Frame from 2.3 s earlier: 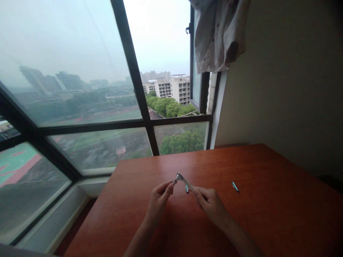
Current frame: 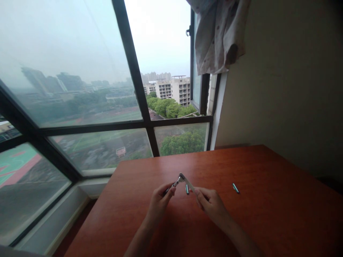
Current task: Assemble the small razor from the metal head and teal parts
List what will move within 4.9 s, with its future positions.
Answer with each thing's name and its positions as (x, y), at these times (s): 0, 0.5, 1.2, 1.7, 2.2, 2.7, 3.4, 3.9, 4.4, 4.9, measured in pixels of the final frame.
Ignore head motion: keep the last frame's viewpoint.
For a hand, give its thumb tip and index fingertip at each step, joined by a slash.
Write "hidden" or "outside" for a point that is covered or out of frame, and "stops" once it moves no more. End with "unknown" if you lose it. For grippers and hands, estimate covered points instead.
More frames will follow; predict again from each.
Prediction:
right hand: (195, 190)/(191, 199) (195, 190)/(191, 199) (196, 190)/(193, 202) (195, 190)/(192, 200) (195, 190)/(194, 204) (195, 191)/(190, 187) (195, 189)/(191, 185) (193, 193)/(188, 191) (195, 190)/(191, 186) (194, 192)/(190, 189)

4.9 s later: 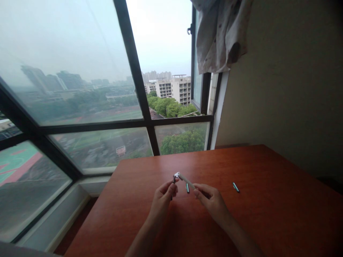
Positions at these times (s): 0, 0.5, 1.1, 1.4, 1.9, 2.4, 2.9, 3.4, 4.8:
left hand: (175, 185)/(178, 179) (175, 185)/(178, 180) (175, 185)/(178, 180) (174, 185)/(178, 180) (176, 186)/(179, 181) (176, 186)/(179, 181) (176, 186)/(179, 182) (174, 185)/(177, 180) (177, 186)/(179, 189)

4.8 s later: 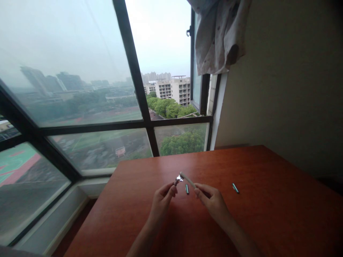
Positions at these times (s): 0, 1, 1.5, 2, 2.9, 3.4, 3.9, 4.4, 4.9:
left hand: (176, 188)/(179, 190) (174, 187)/(175, 181) (175, 188)/(176, 182) stops
right hand: (195, 189)/(191, 187) (194, 191)/(189, 189) (195, 190)/(189, 188) (194, 190)/(190, 189) (195, 190)/(190, 191) (195, 190)/(190, 197) (195, 189)/(190, 188) stops

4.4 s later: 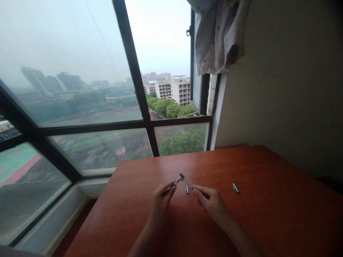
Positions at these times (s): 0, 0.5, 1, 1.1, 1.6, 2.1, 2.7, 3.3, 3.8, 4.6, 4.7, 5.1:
right hand: (194, 190)/(189, 188) (194, 189)/(189, 189) (194, 190)/(189, 189) (194, 189)/(190, 188) (194, 190)/(189, 188) (193, 191)/(188, 191) (195, 190)/(190, 199) stops

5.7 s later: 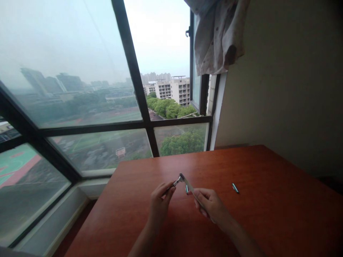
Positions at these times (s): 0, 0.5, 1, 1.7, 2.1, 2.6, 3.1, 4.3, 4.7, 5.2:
right hand: (195, 190)/(189, 198) (194, 190)/(189, 197) (194, 190)/(190, 197) (194, 191)/(190, 190) stops

